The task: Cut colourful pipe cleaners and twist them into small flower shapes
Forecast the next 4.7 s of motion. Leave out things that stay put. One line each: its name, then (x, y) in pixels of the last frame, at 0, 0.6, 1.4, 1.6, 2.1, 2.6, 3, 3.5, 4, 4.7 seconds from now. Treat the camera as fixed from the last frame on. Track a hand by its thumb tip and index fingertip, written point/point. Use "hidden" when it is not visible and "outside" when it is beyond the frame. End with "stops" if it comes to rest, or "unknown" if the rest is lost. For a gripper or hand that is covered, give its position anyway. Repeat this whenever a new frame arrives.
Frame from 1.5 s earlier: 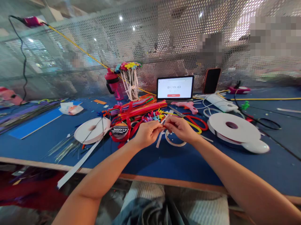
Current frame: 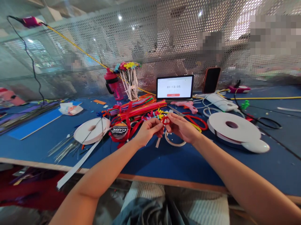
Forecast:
red pipe cleaner: (163, 126) (163, 126) (163, 131) (162, 130) (161, 132) (158, 129) (159, 129) (159, 129) (163, 127) (164, 126)
left hand: (164, 125)/(161, 128) (164, 126)/(163, 129) (163, 126)/(162, 132) (163, 127)/(163, 133) (164, 129)/(161, 135) (160, 122)/(158, 129) (162, 124)/(160, 131) (163, 123)/(160, 130) (164, 125)/(163, 131) (165, 126)/(165, 131)
right hand: (169, 116)/(169, 122) (166, 121)/(169, 126) (166, 125)/(172, 128) (165, 127)/(170, 130) (164, 129)/(169, 132) (162, 129)/(162, 126) (163, 131)/(164, 130) (163, 129)/(164, 129) (165, 125)/(163, 123) (165, 123)/(166, 124)

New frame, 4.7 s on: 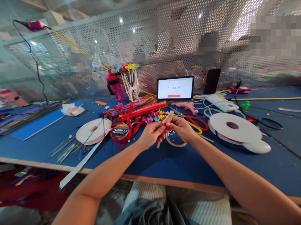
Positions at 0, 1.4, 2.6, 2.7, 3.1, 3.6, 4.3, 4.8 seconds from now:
red pipe cleaner: (165, 127) (165, 128) (158, 119) (158, 120) (151, 116) (147, 116) (159, 121) (145, 108)
red and yellow handled scissors: (191, 121) (191, 121) (191, 121) (191, 121) (186, 119) (187, 116) (190, 109) (178, 117)
left hand: (166, 126)/(166, 132) (157, 131)/(163, 129) (158, 120)/(156, 119) (159, 120)/(157, 120) (154, 117)/(152, 117) (149, 114)/(147, 114) (163, 126)/(160, 117) (144, 111)/(140, 110)
right hand: (167, 124)/(167, 125) (164, 131)/(165, 133) (167, 121)/(168, 123) (167, 121)/(168, 123) (186, 122)/(191, 118) unknown

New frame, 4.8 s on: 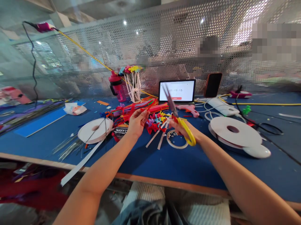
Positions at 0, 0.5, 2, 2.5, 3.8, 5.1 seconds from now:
red pipe cleaner: (147, 109) (145, 102) (147, 109) (132, 103) hidden hidden
red and yellow handled scissors: (180, 119) (172, 124) (171, 123) (186, 118) (189, 120) (189, 120)
left hand: (147, 112)/(143, 111) (142, 109)/(139, 109) (148, 112)/(146, 110) (132, 103)/(134, 105) (150, 127)/(150, 125) (150, 117)/(151, 114)

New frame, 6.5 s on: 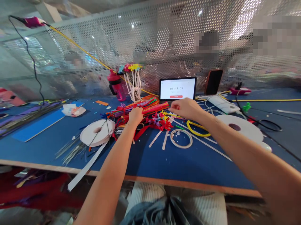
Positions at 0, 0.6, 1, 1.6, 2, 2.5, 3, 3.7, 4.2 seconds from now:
left hand: (142, 113)/(142, 112) (138, 112)/(140, 111) (143, 112)/(142, 109) (146, 115)/(141, 111) (147, 113)/(141, 104) stops
right hand: (170, 110)/(172, 111) (158, 122)/(156, 121) (159, 102)/(158, 103) unknown

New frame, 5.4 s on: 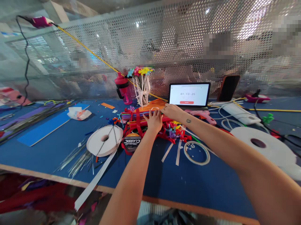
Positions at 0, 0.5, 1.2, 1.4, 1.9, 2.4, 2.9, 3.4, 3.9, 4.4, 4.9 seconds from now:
green pipe cleaners: (161, 111) (164, 111) (231, 39) (179, 105) (185, 120) (162, 137) (170, 128) (174, 130) (176, 131) (178, 133) (178, 133)
left hand: (162, 116)/(161, 110) (158, 115)/(159, 112) (159, 115)/(159, 109) (157, 110)/(157, 104) (178, 129)/(183, 120) (184, 136)/(188, 128) (188, 149)/(186, 139) (185, 142)/(184, 141) (188, 143)/(184, 143) (192, 145)/(185, 145) (191, 143)/(185, 145)
right hand: (165, 112)/(164, 112) (171, 109)/(170, 110) (245, 93)/(233, 93) (209, 116)/(204, 117) (203, 122)/(196, 121) (196, 137)/(190, 137) (197, 136)/(194, 139) (193, 140)/(190, 141) (192, 141)/(190, 143) (199, 139)/(197, 143) (196, 143)/(193, 142)

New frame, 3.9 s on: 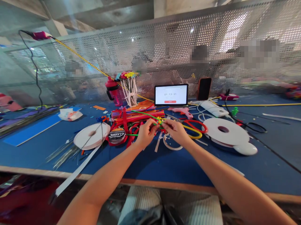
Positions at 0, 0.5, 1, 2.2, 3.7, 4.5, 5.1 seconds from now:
green pipe cleaners: (148, 116) (149, 117) (149, 117) (149, 117) (150, 117) (149, 117) (137, 129)
left hand: (159, 127)/(157, 128) (161, 127)/(158, 130) (161, 126)/(158, 129) (164, 128)/(160, 132) (163, 128)/(161, 131) (163, 129)/(159, 132) (159, 136)/(161, 136)
right hand: (162, 125)/(163, 128) (165, 121)/(165, 126) (163, 124)/(163, 125) (164, 123)/(166, 128) (165, 123)/(167, 126) (164, 130)/(161, 130) (164, 122)/(165, 137)

